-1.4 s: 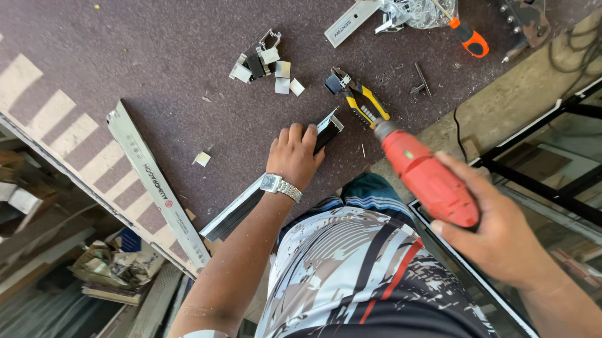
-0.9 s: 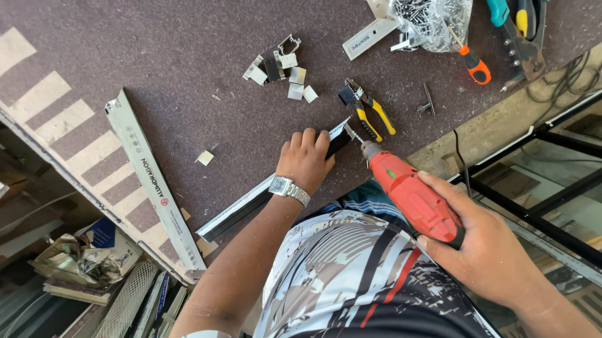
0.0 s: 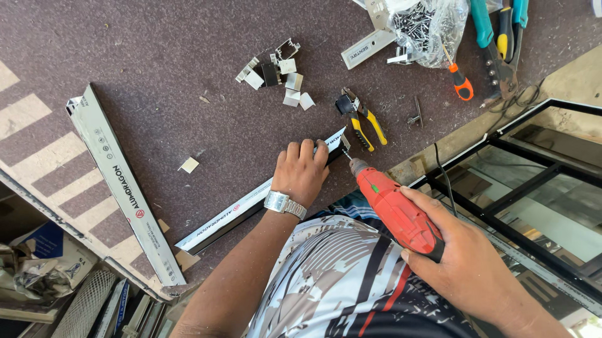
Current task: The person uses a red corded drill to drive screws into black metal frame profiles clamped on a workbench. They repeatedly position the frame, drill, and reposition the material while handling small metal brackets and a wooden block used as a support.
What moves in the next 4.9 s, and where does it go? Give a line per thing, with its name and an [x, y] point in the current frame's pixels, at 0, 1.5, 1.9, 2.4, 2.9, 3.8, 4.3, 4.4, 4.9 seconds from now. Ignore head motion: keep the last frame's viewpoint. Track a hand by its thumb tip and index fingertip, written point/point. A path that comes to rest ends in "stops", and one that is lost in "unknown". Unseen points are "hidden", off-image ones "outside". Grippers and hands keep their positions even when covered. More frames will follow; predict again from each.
red corded drill: [395, 208] [391, 193] [389, 191] [412, 191] [454, 234] outside outside [600, 107] outside
black metal frame profile with white film: [261, 195] [255, 192] [254, 191] [252, 191] [305, 157] [311, 137] [315, 108] stops
left hand: [326, 169]/[321, 145] [320, 158]/[320, 136] [321, 158]/[319, 133] [331, 157]/[327, 129] [337, 168]/[331, 142] [365, 138]/[350, 108] [559, 102]/[544, 101] [593, 86]/[576, 87] outside
right hand: [400, 253]/[406, 187] [392, 237]/[396, 167] [392, 238]/[394, 164] [423, 244]/[419, 165] [440, 286]/[451, 221] outside [592, 161]/outside [594, 158]/outside outside

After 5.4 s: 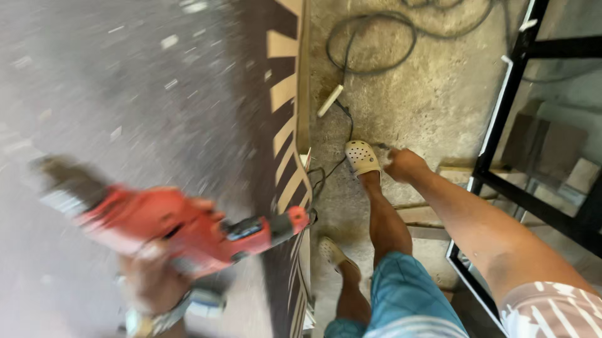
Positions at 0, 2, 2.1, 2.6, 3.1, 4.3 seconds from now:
red corded drill: [169, 228] hidden hidden [202, 231] outside outside
wooden block: hidden hidden hidden [125, 301] [125, 301] outside
white power strip: [330, 100] [338, 104] [339, 108] [409, 147] hidden hidden
left hand: [172, 251]/[189, 206] [230, 160]/[231, 163] [227, 161]/[229, 163] [190, 237]/[191, 208] outside outside
right hand: [368, 166]/[379, 149] [353, 84]/[359, 80] [355, 89]/[360, 88] [433, 198]/[430, 185] unknown

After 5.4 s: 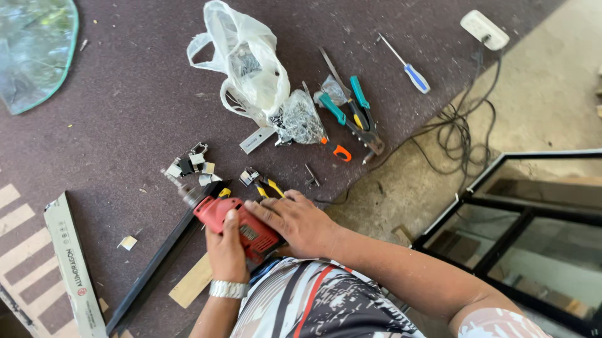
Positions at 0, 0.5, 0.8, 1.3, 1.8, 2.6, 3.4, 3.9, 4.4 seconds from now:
red corded drill: [235, 225] [290, 216] [314, 198] [313, 190] [316, 186] [318, 183] [318, 184] [321, 183] [310, 223]
black metal frame profile with white film: [162, 260] [151, 265] [161, 248] [181, 260] [212, 272] [222, 273] [201, 262] [209, 264] [195, 269]
left hand: [229, 214]/[228, 208] [186, 241]/[169, 223] [159, 254]/[154, 245] [180, 273]/[174, 253] [217, 284]/[205, 251] [234, 278]/[218, 265] [228, 251]/[216, 231] [242, 260]/[224, 233] [248, 240]/[238, 216]
right hand: [275, 249]/[249, 202] [303, 250]/[303, 205] [325, 229]/[329, 188] [322, 219]/[323, 177] [326, 216]/[326, 173] [329, 214]/[327, 169] [329, 215]/[327, 170] [333, 213]/[331, 170] [325, 264]/[314, 214]

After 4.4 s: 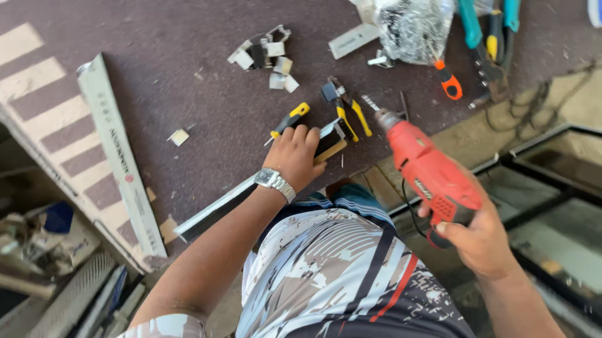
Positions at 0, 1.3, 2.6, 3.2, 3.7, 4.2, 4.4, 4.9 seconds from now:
red corded drill: [431, 174] [368, 195] [367, 192] [367, 191] [368, 191] [369, 189] stops
black metal frame profile with white film: [258, 182] [253, 172] [254, 166] stops
left hand: [322, 166]/[316, 134] [339, 143]/[321, 120] [338, 140]/[322, 116] [338, 138]/[322, 116] [340, 139]/[322, 116] [339, 140]/[322, 118] [340, 139]/[322, 118] [337, 144]/[323, 114]
right hand: [440, 227]/[439, 163] [372, 244]/[384, 174] [364, 233]/[378, 168] [364, 233]/[376, 165] [366, 234]/[378, 166] [368, 228]/[380, 163] [364, 224]/[377, 158] [367, 221]/[379, 156]

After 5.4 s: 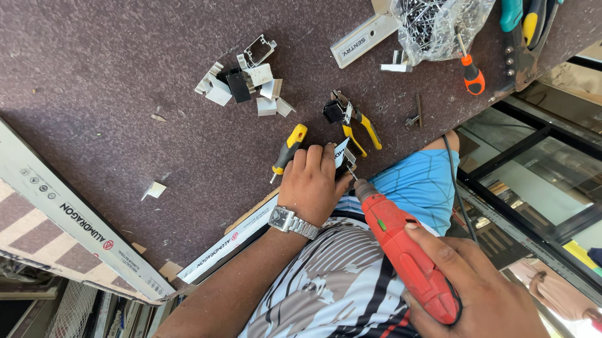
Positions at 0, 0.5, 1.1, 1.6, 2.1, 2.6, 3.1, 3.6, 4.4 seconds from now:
red corded drill: [408, 255] [404, 259] [400, 260] [399, 258] [397, 255] [405, 262] [401, 260] [408, 256] [466, 211]
left hand: [349, 180]/[330, 144] [348, 179]/[330, 142] [349, 178]/[329, 142] [349, 177]/[330, 141] [348, 180]/[329, 144] [349, 183]/[330, 154] [349, 183]/[329, 152] [350, 182]/[330, 154] [367, 172]/[340, 159]
right hand: [406, 297]/[412, 221] [409, 303]/[410, 231] [412, 311]/[405, 231] [412, 315]/[405, 235] [412, 308]/[402, 230] [410, 305]/[410, 238] [407, 303]/[408, 238] [419, 299]/[407, 232] [490, 248]/[467, 187]

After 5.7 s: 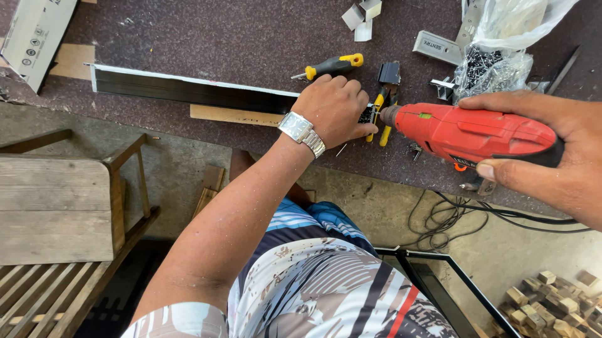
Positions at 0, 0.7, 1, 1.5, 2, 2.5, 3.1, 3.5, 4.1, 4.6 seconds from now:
red corded drill: [475, 134] [457, 128] [453, 124] [453, 126] [455, 124] [451, 123] [452, 123] [460, 126] [458, 130] [457, 132]
left hand: [373, 134]/[351, 108] [372, 135]/[351, 108] [371, 133]/[351, 108] [372, 133]/[351, 106] [350, 123]/[352, 104] [345, 121]/[349, 108] [353, 126]/[354, 106] stops
right hand: [484, 167]/[470, 107] [470, 165]/[458, 101] [461, 160]/[459, 102] [468, 160]/[454, 102] [474, 163]/[453, 105] [476, 163]/[455, 99] [476, 162]/[460, 100] [481, 164]/[465, 99] [482, 167]/[463, 105] [487, 169]/[462, 108]

